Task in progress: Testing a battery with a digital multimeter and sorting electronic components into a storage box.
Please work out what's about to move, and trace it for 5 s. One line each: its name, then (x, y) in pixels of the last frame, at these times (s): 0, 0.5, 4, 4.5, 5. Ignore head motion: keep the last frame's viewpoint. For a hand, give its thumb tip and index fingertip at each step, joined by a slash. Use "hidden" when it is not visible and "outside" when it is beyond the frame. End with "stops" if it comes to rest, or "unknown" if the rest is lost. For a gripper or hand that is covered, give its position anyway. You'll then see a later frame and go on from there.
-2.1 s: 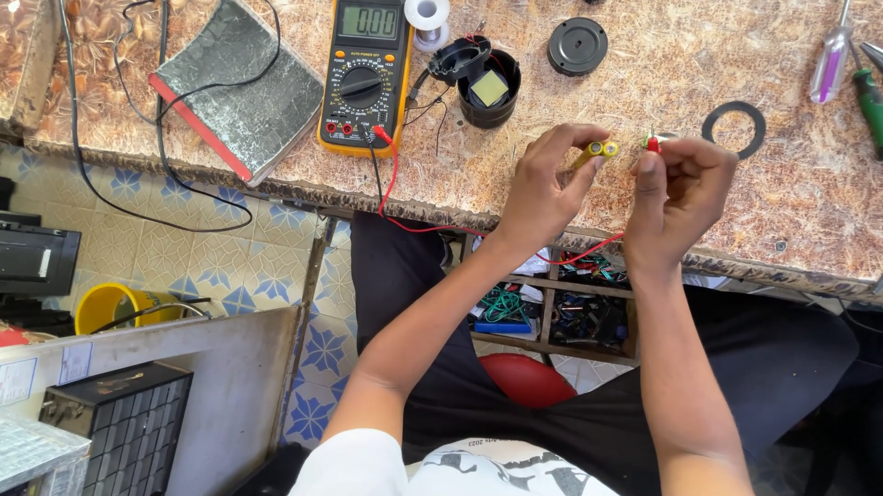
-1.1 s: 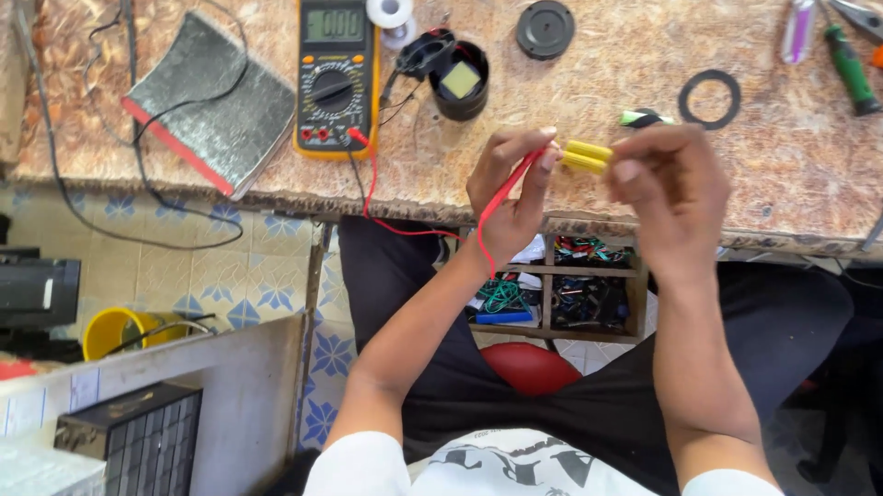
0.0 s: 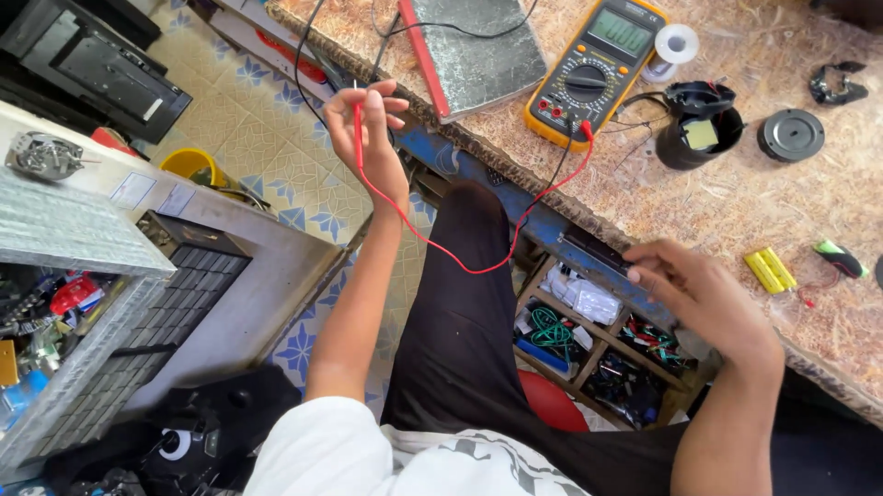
yellow two-cell battery pack: (770, 270) (770, 270) hidden (753, 261) (756, 259)
red multimeter probe: (359, 127) (440, 285) (709, 258) (738, 241) (741, 241)
left hand: (375, 100)/(371, 102) (457, 252)/(480, 249) (768, 235)/(751, 225) (776, 250)/(770, 237) (773, 257)/(762, 244)
right hand: (633, 276)/(623, 261) (560, 285)/(556, 261) unknown

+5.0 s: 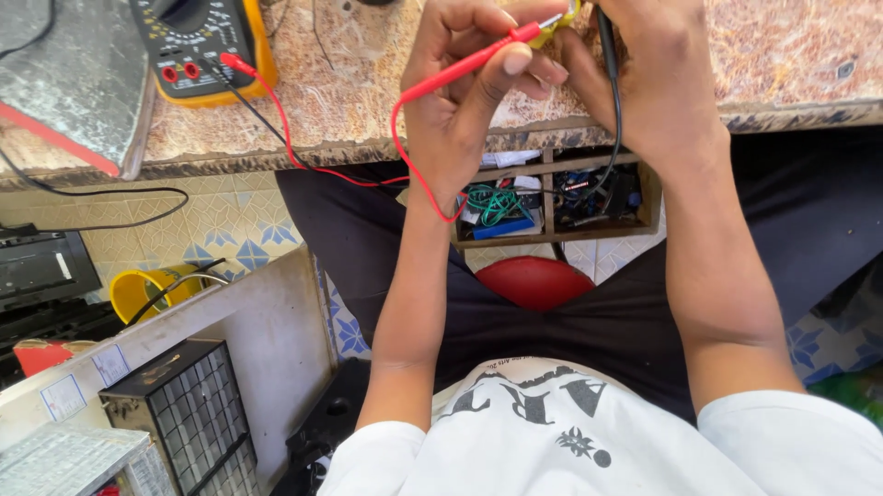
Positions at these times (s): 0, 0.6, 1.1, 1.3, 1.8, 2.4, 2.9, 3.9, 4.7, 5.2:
yellow two-cell battery pack: (556, 23) (553, 16) outside outside outside outside outside outside outside outside
black multimeter probe: (607, 39) outside outside outside outside (655, 52) (656, 49) (657, 17) (666, 1) outside
left hand: (519, 56)/(506, 36) (529, 56)/(508, 44) (533, 54)/(510, 44) (533, 49)/(506, 45) (529, 47)/(510, 37) (526, 38)/(511, 23) (520, 43)/(497, 39) (521, 37)/(495, 35) stops
right hand: (567, 22)/outside outside outside outside outside (586, 2)/outside (582, 4)/outside outside outside outside

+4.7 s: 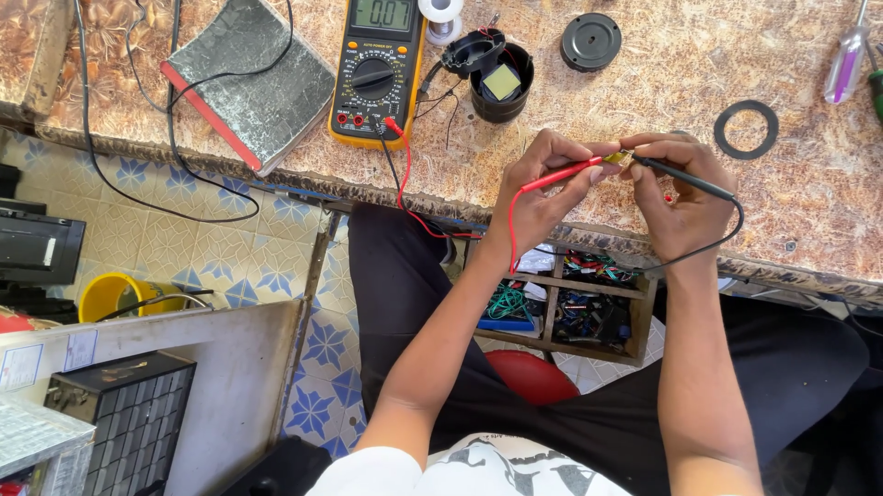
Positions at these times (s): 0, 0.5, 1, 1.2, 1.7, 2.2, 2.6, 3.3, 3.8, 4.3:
red multimeter probe: (564, 172) (563, 170) (564, 167) (564, 166) (562, 166) (561, 166) (562, 166) (558, 169) (574, 196) (564, 195)
black multimeter probe: (686, 178) (687, 176) (687, 176) (687, 176) (685, 175) (684, 176) (685, 175) (698, 181) (637, 172) (570, 167)
left hand: (598, 173)/(584, 165) (596, 172)/(584, 162) (595, 170)/(586, 160) (595, 168)/(586, 159) (596, 170)/(586, 160) (595, 169)/(587, 158) (595, 170)/(585, 157) (593, 172)/(584, 159) (606, 214)/(608, 193) (597, 212)/(602, 190)
right hand: (634, 162)/(643, 153) (635, 160)/(640, 152) (635, 159)/(638, 153) (634, 160)/(638, 152) (633, 159)/(637, 154) (633, 159)/(638, 155) (635, 159)/(638, 153) (653, 164)/(660, 154) (638, 198)/(635, 164) (628, 204)/(618, 179)

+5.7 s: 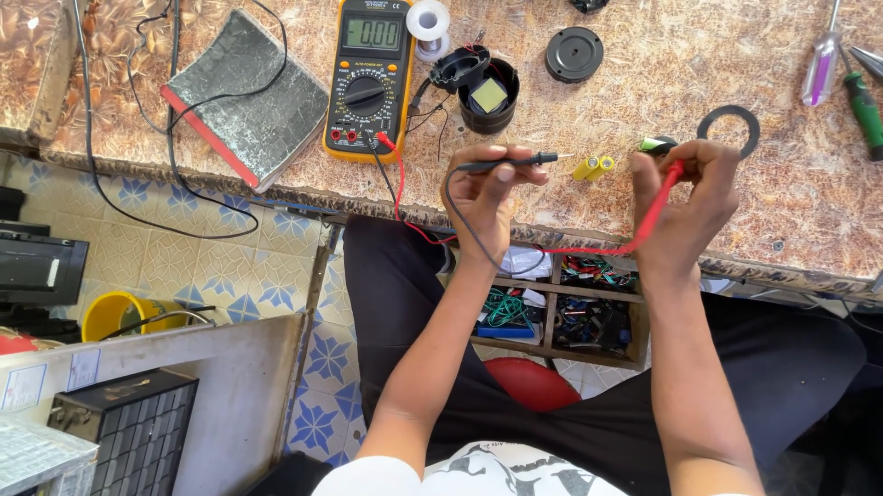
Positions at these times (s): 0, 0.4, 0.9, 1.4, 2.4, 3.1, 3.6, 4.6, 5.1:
red multimeter probe: (660, 201) (676, 211) (675, 189) (668, 191) stops
black multimeter probe: (508, 163) (518, 160) (543, 177) (544, 177) (539, 173) (548, 183) stops
left hand: (507, 170)/(501, 156) (529, 163)/(527, 131) (566, 183)/(559, 175) (572, 177)/(563, 169) (567, 174)/(562, 166) (574, 178)/(567, 170) stops
right hand: (638, 150)/(672, 159) (637, 171)/(661, 163) (619, 167)/(632, 169) (612, 170)/(622, 170) stops

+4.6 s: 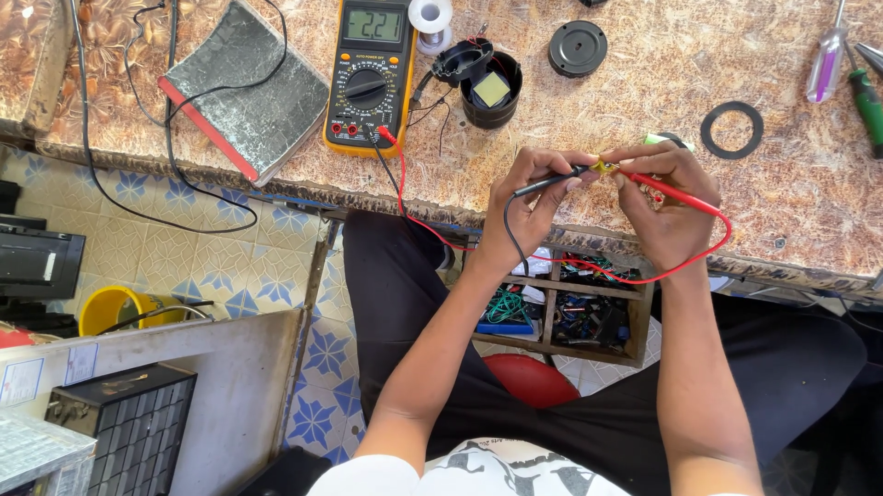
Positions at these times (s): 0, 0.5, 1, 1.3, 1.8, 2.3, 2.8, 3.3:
red multimeter probe: (672, 192) (671, 191) (695, 186) (678, 198) (640, 204) (644, 204) (647, 207) (649, 213)
black multimeter probe: (549, 182) (548, 182) (549, 180) (550, 179) (556, 187) (569, 203) (561, 200) (547, 195)
left hand: (575, 174)/(567, 171) (577, 175)/(569, 172) (574, 179)/(562, 176) (574, 179)/(561, 176) (585, 182)/(570, 174) (599, 199)/(587, 192) (592, 194)/(578, 188) (576, 191)/(563, 185)
right hand: (615, 170)/(625, 170) (614, 170)/(624, 169) (632, 165)/(643, 163) (650, 150)/(635, 153) (606, 162)/(607, 147) (612, 171)/(610, 158) (606, 174)/(603, 155) (606, 176)/(596, 152)

